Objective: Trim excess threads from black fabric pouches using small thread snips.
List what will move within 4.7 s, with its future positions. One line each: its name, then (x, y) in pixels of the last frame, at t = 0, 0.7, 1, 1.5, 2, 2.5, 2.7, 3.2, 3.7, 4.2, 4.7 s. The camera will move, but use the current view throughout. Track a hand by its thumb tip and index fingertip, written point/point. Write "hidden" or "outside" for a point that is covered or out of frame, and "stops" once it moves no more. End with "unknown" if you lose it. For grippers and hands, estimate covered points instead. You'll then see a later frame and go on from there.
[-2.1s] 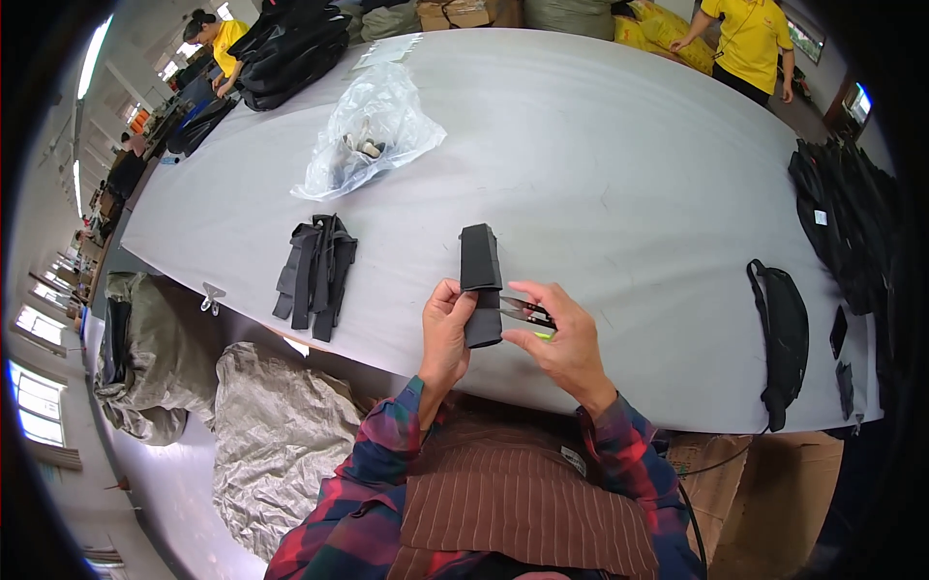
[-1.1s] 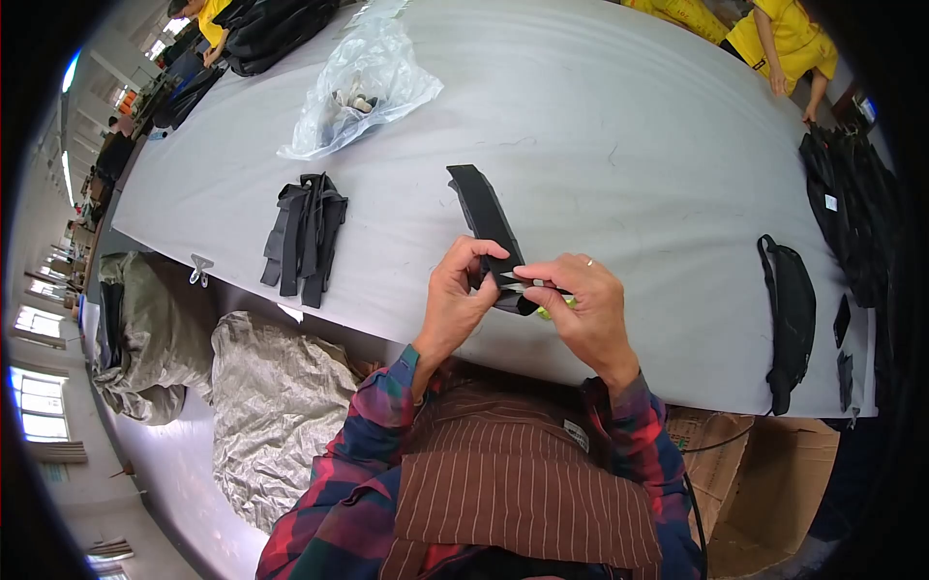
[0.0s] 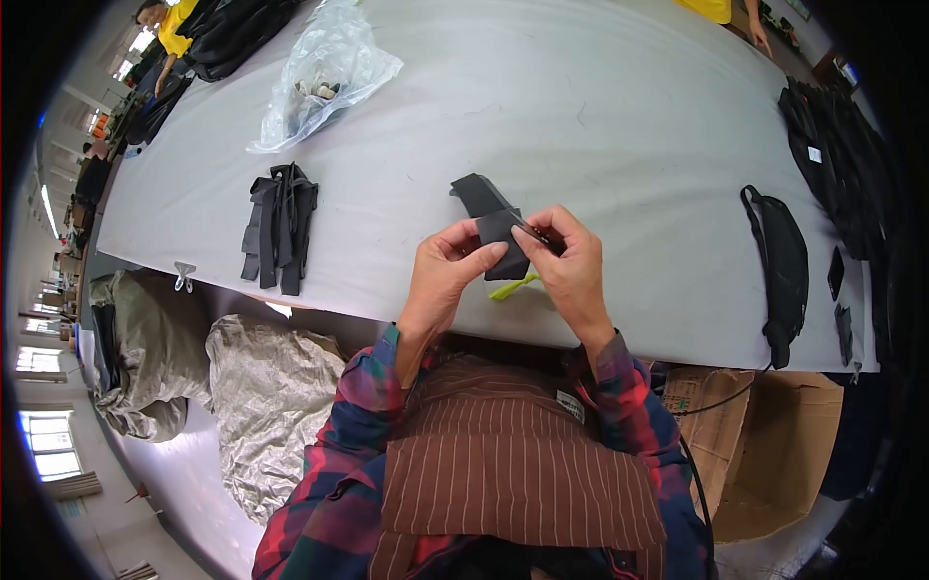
black fabric pouch: (493, 229) (464, 208) (508, 247) (480, 305) (479, 320) stops
thread snips with neon ribbon: (540, 236) (540, 254) (553, 260) (558, 221) (526, 239) (501, 239) (503, 238) (502, 227) (496, 238) (503, 240) (511, 242)
left hand: (498, 245)/(501, 226) (480, 227)/(476, 209) (488, 242)/(490, 236) (478, 230)/(504, 232) (475, 240)/(501, 239) (473, 243)/(502, 231) (473, 243)/(503, 231) (474, 243)/(502, 235) (474, 243)/(501, 229) (476, 243)/(503, 235) (477, 249)/(508, 245)
right hand: (519, 233)/(527, 230) (526, 261)/(534, 248) (547, 252)/(537, 236) (548, 232)/(544, 204) (536, 237)/(526, 229) (512, 240)/(505, 229) (514, 240)/(506, 229) (512, 235)/(508, 221) (512, 241)/(504, 234) (522, 240)/(516, 234) (524, 240)/(518, 235)

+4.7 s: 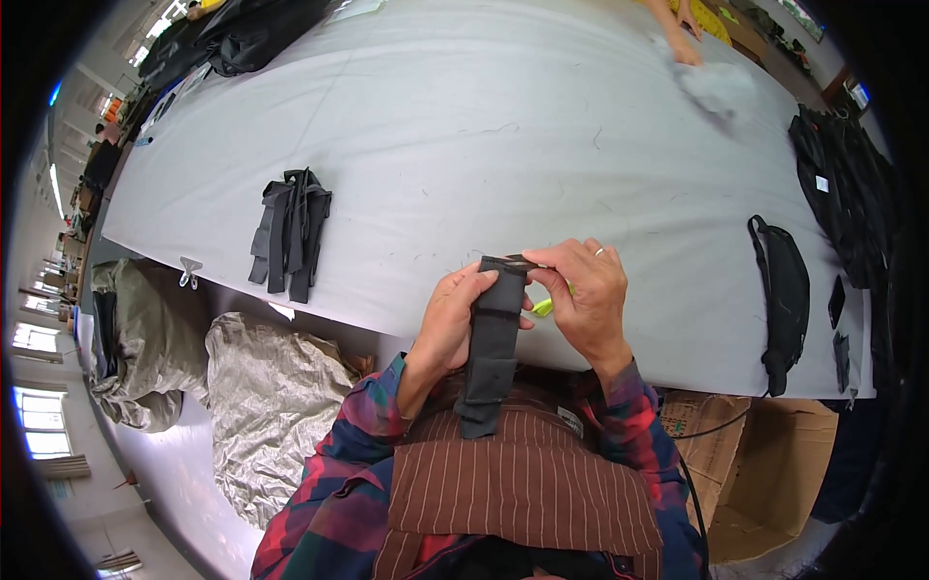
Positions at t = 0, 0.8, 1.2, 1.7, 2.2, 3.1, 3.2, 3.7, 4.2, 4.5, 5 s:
black fabric pouch: (493, 345) (493, 355) (469, 350) (471, 333) (476, 337) (477, 344) stops
thread snips with neon ribbon: (525, 265) (521, 293) (526, 277) (532, 306) (531, 303) (499, 313) (504, 313) (513, 318) (519, 318) (523, 318) (498, 330)
left hand: (491, 270)/(521, 268) (482, 271)/(502, 264) (501, 272)/(506, 278) (470, 241)/(483, 254) (459, 239)/(473, 246) (466, 248)/(451, 271) (466, 249)/(450, 272) (461, 252)/(451, 277) (452, 246)/(450, 280) (465, 247)/(456, 280) (478, 252)/(464, 285)
right hand: (538, 264)/(533, 259) (516, 295)/(515, 277) (516, 279)/(517, 268) (530, 311)/(531, 294) (526, 307)/(528, 299) (496, 318)/(498, 311) (497, 318)/(500, 309) (496, 329)/(469, 313) (496, 330)/(475, 315) (523, 328)/(510, 305) (503, 334)/(497, 320)

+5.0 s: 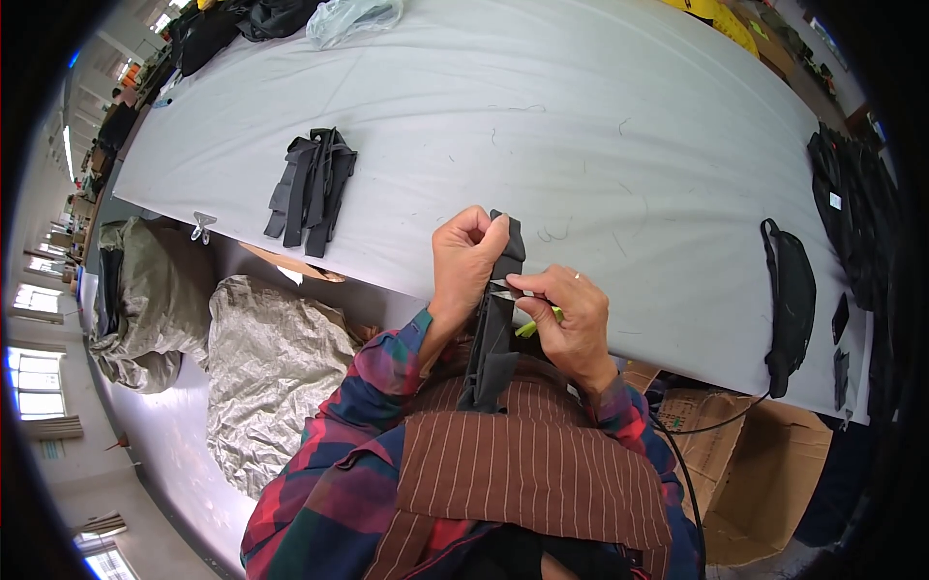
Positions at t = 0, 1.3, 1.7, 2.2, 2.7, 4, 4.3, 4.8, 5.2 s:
black fabric pouch: (493, 312) (490, 317) (491, 314) (493, 326) (488, 343) (561, 202) (555, 220) (542, 234) (545, 249)
thread snips with neon ribbon: (517, 291) (530, 305) (525, 294) (562, 261) (538, 300) (588, 260) (583, 270) (590, 217) (584, 221)
left hand: (502, 216)/(486, 246) (516, 222)/(501, 255) (517, 220)/(501, 257) (509, 319)/(505, 249) (487, 346)/(503, 288) (533, 181)/(537, 166) (541, 214)/(542, 181) (532, 216)/(524, 201) (536, 226)/(528, 211)
right hand: (521, 297)/(518, 281) (521, 309)/(522, 299) (525, 299)/(527, 289) (539, 272)/(545, 244) (525, 318)/(506, 271) (578, 261)/(580, 225) (573, 275)/(565, 247) (589, 226)/(590, 201) (587, 226)/(582, 207)

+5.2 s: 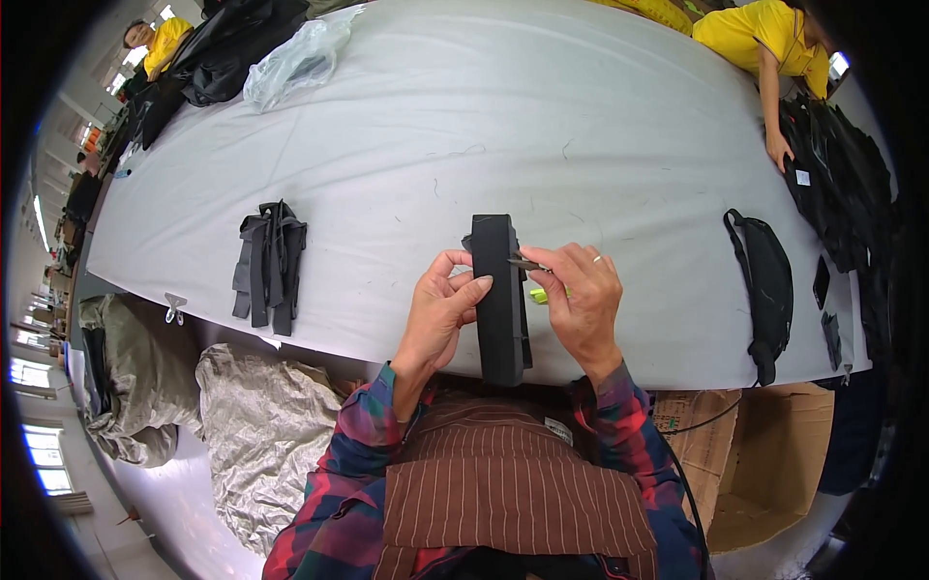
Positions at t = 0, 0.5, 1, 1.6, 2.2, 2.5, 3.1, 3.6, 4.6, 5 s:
black fabric pouch: (498, 299) (495, 300) (516, 337) (514, 312) (487, 316) (477, 316) (484, 318) (510, 315) (536, 308) (540, 309)
thread snips with neon ribbon: (531, 265) (531, 275) (691, 154) (828, 254) (816, 323) (826, 323) hidden hidden (566, 88) (794, 273)
black smartphone: (822, 281) (822, 281) (822, 281) (822, 281) (822, 281) (822, 281) (817, 275) (783, 213) (407, 159) (407, 159)
black fabric pouch: (832, 339) (832, 339) (832, 339) (832, 339) (832, 339) (842, 345) (829, 333) (811, 270) (521, 120) (521, 120)
left hand: (485, 277)/(475, 263) (482, 279)/(473, 251) (513, 320)/(517, 276) (504, 289)/(508, 268) (476, 291)/(477, 275) (462, 291)/(464, 275) (469, 296)/(470, 279) (500, 294)/(497, 278) (520, 289)/(523, 267) (535, 281)/(538, 262)
right hand: (536, 269)/(527, 252) (537, 271)/(529, 258) (682, 142)/(683, 130) (824, 256)/(827, 252) (817, 334)/(821, 311) (824, 320)/(827, 315) (805, 283)/(819, 309) (770, 228)/(787, 245) (562, 99)/(575, 94) (782, 257)/(761, 271)

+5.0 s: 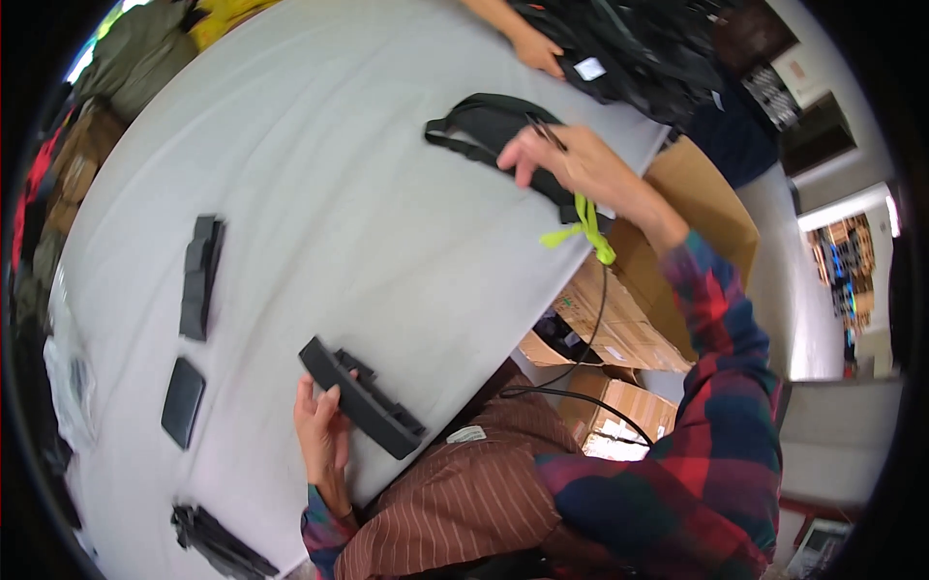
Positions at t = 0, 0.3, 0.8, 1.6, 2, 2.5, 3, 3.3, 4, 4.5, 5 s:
black fabric pouch: (361, 397) (360, 396) (370, 442) (359, 475) (362, 480) (328, 451) (308, 452) (309, 449) (306, 449) (312, 463) (303, 454)
thread snips with neon ribbon: (547, 135) (374, 297) (316, 389) (325, 412) (330, 416) (374, 457) (321, 441) (310, 446) (312, 407) (313, 435) (334, 443)
left hand: (334, 388)/(324, 363) (341, 387)/(309, 346) (348, 433)/(312, 385) (349, 468)/(324, 412) (353, 470)/(330, 417) (319, 441)/(298, 418) (313, 452)/(269, 434) (319, 453)/(276, 433) (314, 461)/(284, 439) (324, 470)/(294, 456) (286, 447)/(280, 428)
right hand: (515, 141)/(507, 165) (377, 317)/(352, 288) (322, 388)/(311, 382) (335, 401)/(320, 405) (340, 402)/(322, 408) (364, 426)/(339, 444) (331, 451)/(310, 442) (314, 441)/(308, 436) (312, 414)/(309, 410) (308, 438)/(280, 431) (321, 420)/(291, 442)

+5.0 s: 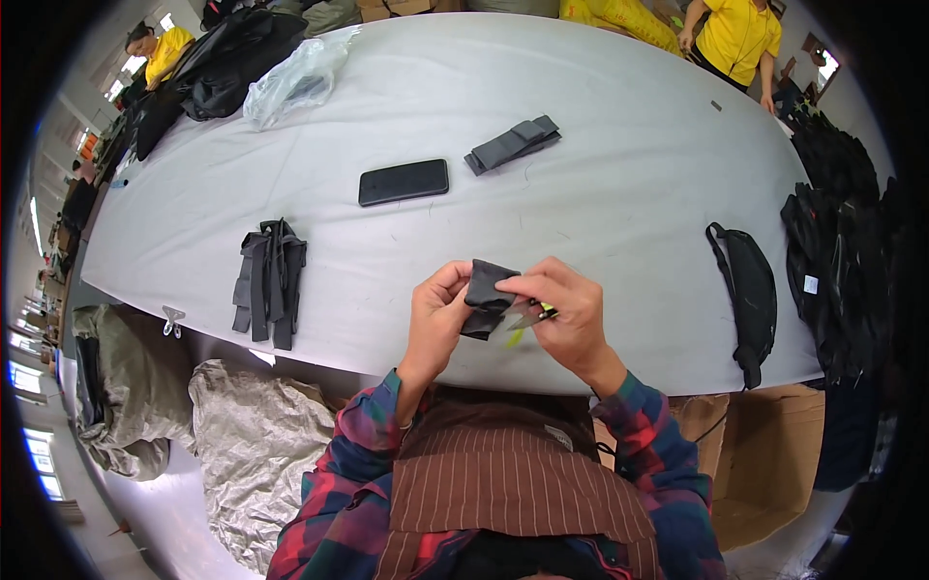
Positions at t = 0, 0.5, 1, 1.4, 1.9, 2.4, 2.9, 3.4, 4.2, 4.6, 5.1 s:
black fabric pouch: (488, 299) (489, 298) (491, 303) (464, 266) (471, 270) (476, 270) (479, 282) (473, 272) (475, 275) (482, 274) (483, 277)
thread snips with neon ribbon: (527, 315) (534, 274) (504, 271) (537, 283) (506, 298) (524, 285) (507, 327) (518, 277) (516, 280) (498, 289) (500, 287)
left hand: (482, 281)/(490, 269) (478, 268)/(487, 280) (480, 274)/(486, 285) (466, 296)/(452, 286) (474, 298)/(456, 288) (483, 300)/(459, 286) (467, 288)/(477, 276) (478, 296)/(477, 279) (480, 303)/(481, 284) (486, 310)/(489, 296) (484, 313)/(490, 296)
right hand: (532, 294)/(508, 278) (524, 285)/(520, 265) (522, 276)/(516, 261) (530, 283)/(522, 270) (501, 304)/(508, 296) (501, 290)/(503, 282) (507, 319)/(491, 308) (516, 282)/(516, 272) (512, 285)/(517, 276) (498, 294)/(501, 281) (499, 292)/(502, 277)

